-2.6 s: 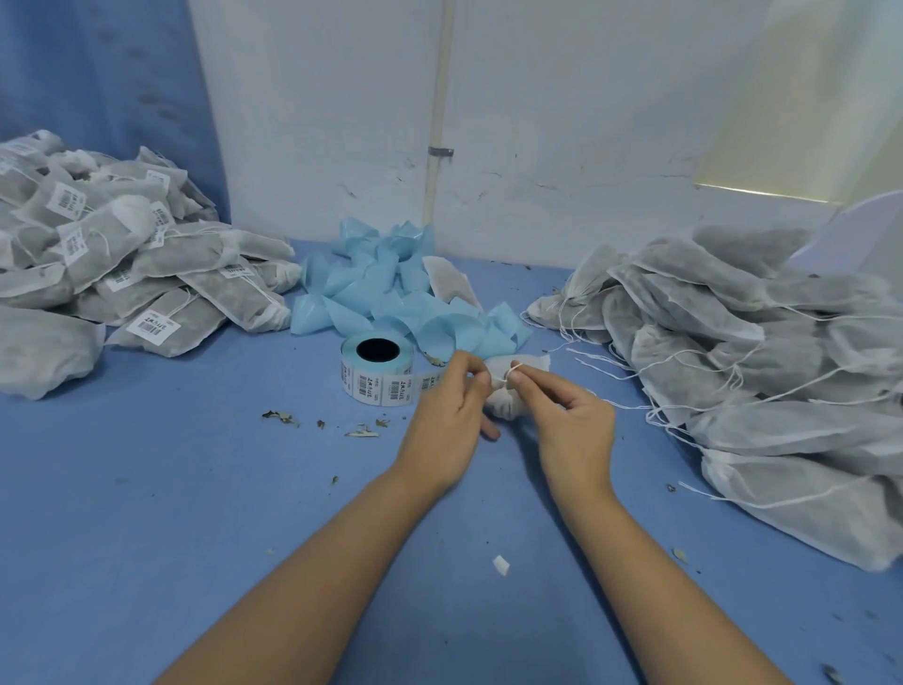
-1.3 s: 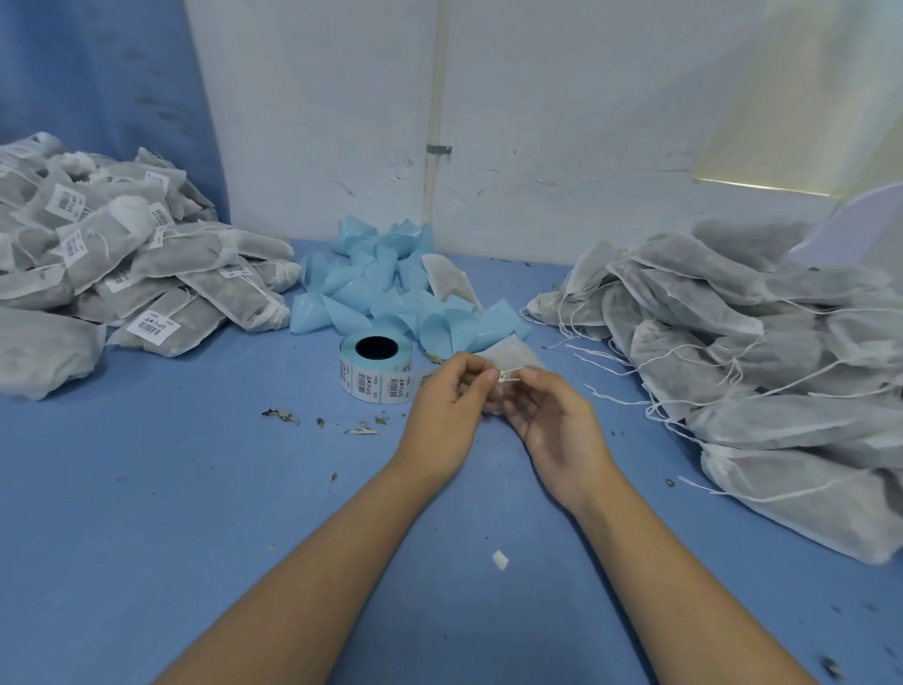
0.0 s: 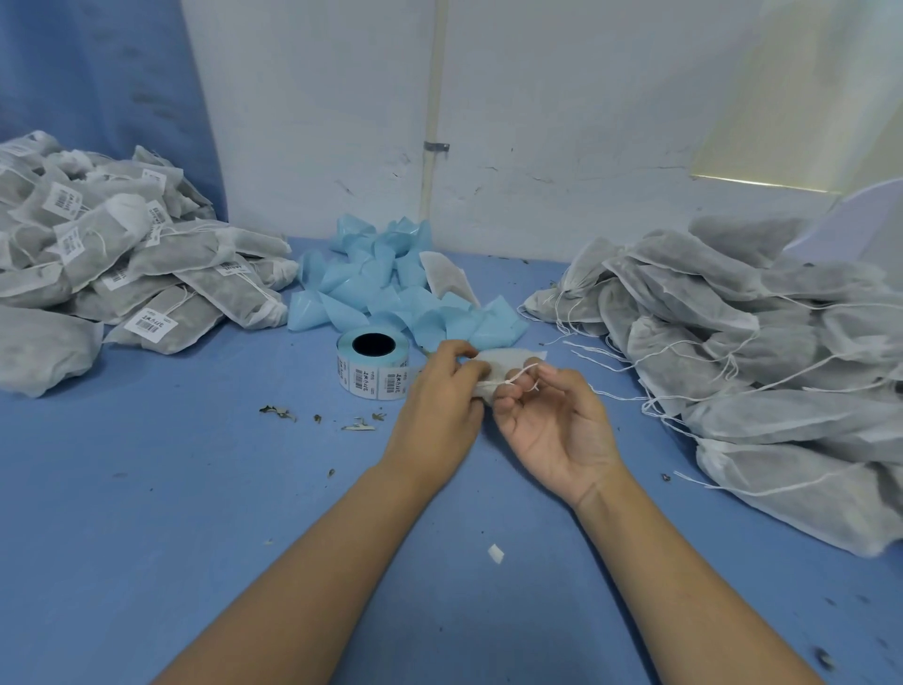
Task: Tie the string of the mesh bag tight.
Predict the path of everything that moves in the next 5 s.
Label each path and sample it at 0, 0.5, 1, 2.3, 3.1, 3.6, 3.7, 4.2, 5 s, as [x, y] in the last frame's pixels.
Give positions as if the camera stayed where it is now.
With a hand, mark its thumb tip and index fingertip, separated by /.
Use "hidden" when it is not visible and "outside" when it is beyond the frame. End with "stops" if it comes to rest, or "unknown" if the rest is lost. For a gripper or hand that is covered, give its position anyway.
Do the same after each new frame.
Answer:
white mesh drawstring bag: [505, 373] [479, 352] [478, 365] [427, 352] [410, 410] [424, 417] [424, 416] [424, 406] [411, 349]
white barcode label: hidden hidden hidden hidden hidden hidden hidden [486, 371] [496, 353]
left hand: [471, 394]/[482, 365] [428, 349]/[435, 317] [423, 364]/[448, 321] [430, 343]/[427, 326] [399, 410]/[414, 404] [414, 418]/[446, 387] [413, 418]/[445, 387] [407, 403]/[435, 351] [419, 338]/[408, 311]
right hand: [535, 375]/[530, 372] [510, 370]/[519, 366] [503, 369]/[511, 371] [472, 401]/[479, 375] [461, 407]/[464, 362] [468, 386]/[462, 381] [473, 383]/[466, 379] [507, 372]/[499, 362] [499, 355]/[506, 356]

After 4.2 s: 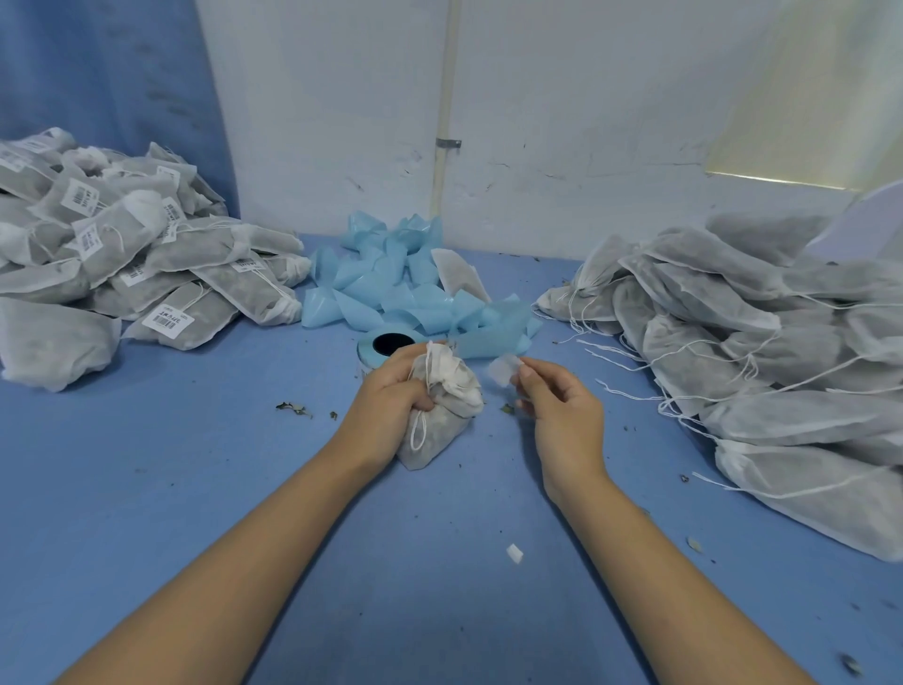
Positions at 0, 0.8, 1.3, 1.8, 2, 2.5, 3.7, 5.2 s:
white mesh drawstring bag: [440, 404] [428, 347] [429, 337] [446, 344] [457, 354] [484, 333] [256, 299] [256, 299]
white mesh drawstring bag: [576, 304] [576, 304] [576, 304] [576, 304] [576, 304] [576, 304] [576, 304] [530, 369]
white barcode label: [504, 370] [515, 351] [463, 366] [459, 382] [465, 391] [481, 362] [233, 281] [233, 281]
left hand: [423, 401]/[451, 349] [435, 336]/[425, 309] [442, 322]/[427, 300] [456, 326]/[450, 318] [470, 332]/[466, 336] [469, 354]/[483, 356] [477, 332]/[504, 327] [517, 352]/[505, 338]
right hand: [523, 371]/[516, 361] [516, 354]/[523, 354] [463, 368]/[458, 368] [458, 374]/[478, 358] [465, 386]/[471, 353] [497, 353]/[490, 349] [550, 379]/[538, 355] [572, 369]/[546, 372]

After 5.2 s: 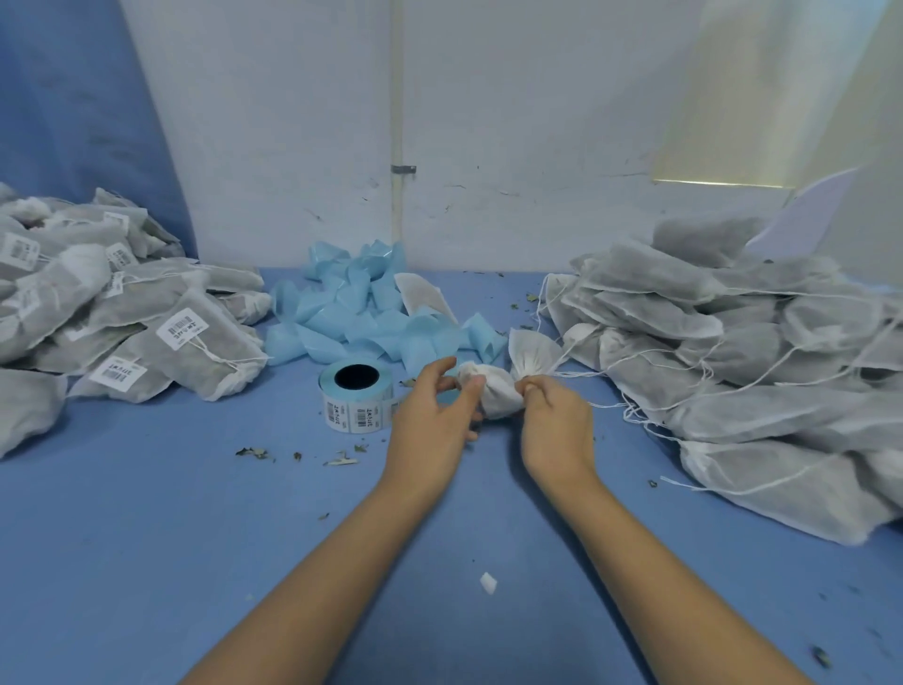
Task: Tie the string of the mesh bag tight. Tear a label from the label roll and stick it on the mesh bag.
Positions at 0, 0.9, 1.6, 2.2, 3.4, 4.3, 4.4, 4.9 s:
white mesh drawstring bag: [492, 390] [496, 382] [497, 376] [503, 369] [485, 387] [485, 398] [487, 396] [493, 395]
white mesh drawstring bag: [536, 353] [506, 345] stops
left hand: [477, 374]/[466, 361] [459, 411]/[487, 403] [464, 416]/[485, 385] [448, 400]/[453, 408] [471, 403]/[479, 401] [451, 385]/[449, 396] [455, 391]/[460, 400] [457, 391]/[467, 397]
right hand: [536, 385]/[511, 389] [518, 390]/[518, 368] [471, 396]/[470, 398] [500, 383]/[489, 382] [497, 396]/[484, 361] [461, 405]/[453, 407] [461, 408]/[455, 416] [471, 399]/[472, 408]

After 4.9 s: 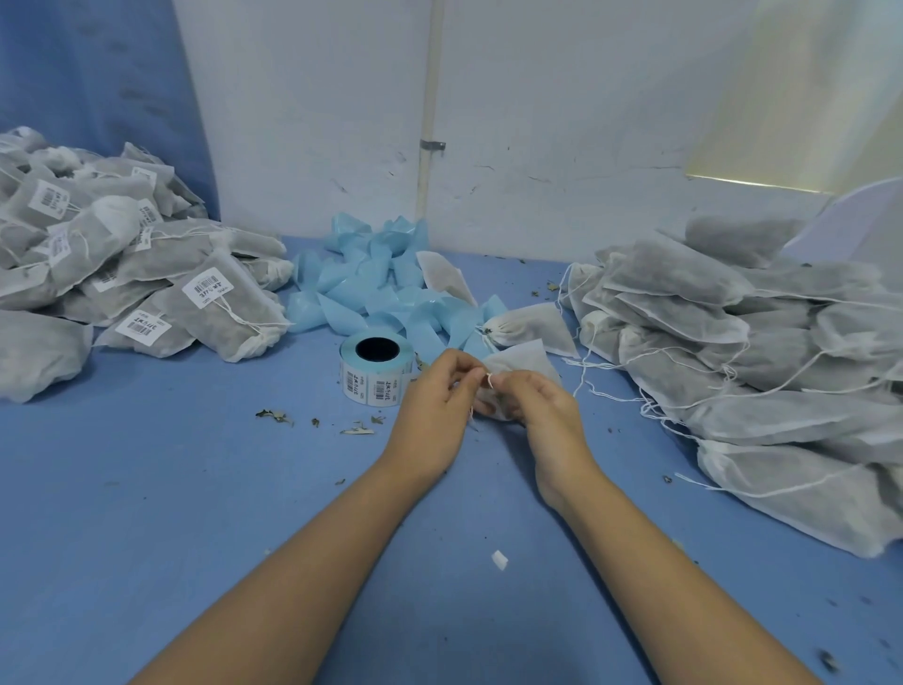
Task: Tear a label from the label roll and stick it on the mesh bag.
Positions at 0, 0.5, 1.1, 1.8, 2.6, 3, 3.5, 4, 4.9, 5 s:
white mesh drawstring bag: [518, 376] [506, 381] [490, 384] [488, 384] [485, 373] [452, 363] [452, 358] [433, 380] [433, 421] [434, 422]
left hand: [479, 371]/[489, 378] [488, 374]/[495, 382] [465, 364]/[471, 372] [462, 363]/[464, 370] [436, 367]/[443, 326] [392, 326]/[412, 318] [470, 344]/[436, 335] [420, 364]/[432, 352] [419, 427]/[461, 398] [419, 425]/[463, 394]
right hand: [491, 379]/[493, 388] [509, 368]/[514, 361] [505, 373]/[512, 376] [524, 367]/[533, 371] [527, 371]/[542, 373] [489, 374]/[500, 376] [483, 374]/[493, 378] [490, 393]/[487, 391] [461, 394]/[456, 363] [460, 394]/[452, 371]

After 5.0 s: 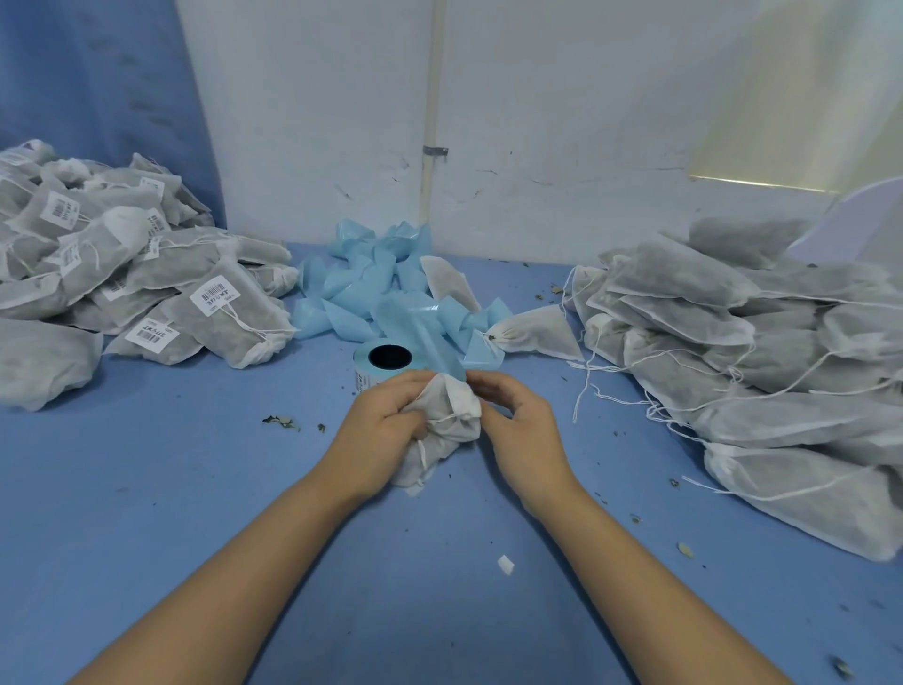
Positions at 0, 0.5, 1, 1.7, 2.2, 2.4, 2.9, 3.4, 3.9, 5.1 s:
white mesh drawstring bag: [439, 427] [440, 427] [432, 400] [414, 356] [413, 344] [429, 342] [453, 343] [464, 349] [465, 356] [230, 224]
white barcode label: hidden hidden [495, 368] [493, 357] [450, 374] [450, 378] [460, 384] [467, 369] [474, 376] hidden
left hand: [424, 430]/[467, 398] [428, 430]/[471, 396] [418, 397]/[414, 321] [426, 348]/[409, 331] [425, 337]/[413, 332] [439, 334]/[431, 331] [469, 359]/[457, 351] [452, 361]/[463, 361] [464, 363]/[462, 379] [446, 356]/[460, 335]
right hand: [465, 399]/[457, 375] [479, 388]/[468, 378] [513, 383]/[509, 363] [498, 363]/[498, 362] [451, 382]/[449, 384] [447, 378]/[455, 389] [454, 378]/[463, 368] [480, 363]/[480, 363] [487, 363]/[484, 370] [530, 346]/[527, 327]

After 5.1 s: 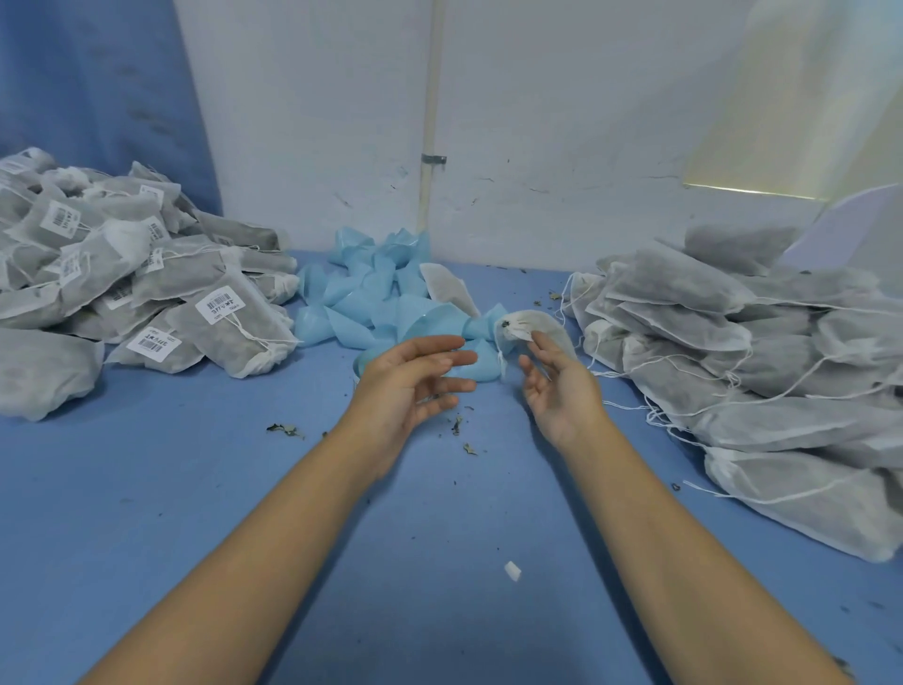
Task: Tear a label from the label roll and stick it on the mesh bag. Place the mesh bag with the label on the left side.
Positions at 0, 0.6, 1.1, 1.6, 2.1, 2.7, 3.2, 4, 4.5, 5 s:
white mesh drawstring bag: [536, 335] [506, 370] [507, 376] [497, 368] [502, 367] [502, 365] [504, 368] [504, 369] [505, 368] [526, 360]
left hand: [450, 364]/[464, 343] [457, 390]/[455, 371] [434, 397]/[443, 389] [469, 407]/[485, 402] [479, 426]/[496, 386] [500, 431]/[491, 390] [485, 421]/[489, 430] [465, 411]/[467, 421] [477, 426]/[479, 433] [482, 438]/[486, 445]
right hand: [531, 353]/[527, 333] [510, 398]/[493, 376] [514, 400]/[500, 377] [499, 396]/[503, 371] [476, 404]/[470, 411] [495, 390]/[479, 395] [491, 391]/[476, 392] [480, 412]/[469, 397] [489, 392]/[484, 389] [512, 390]/[508, 386]

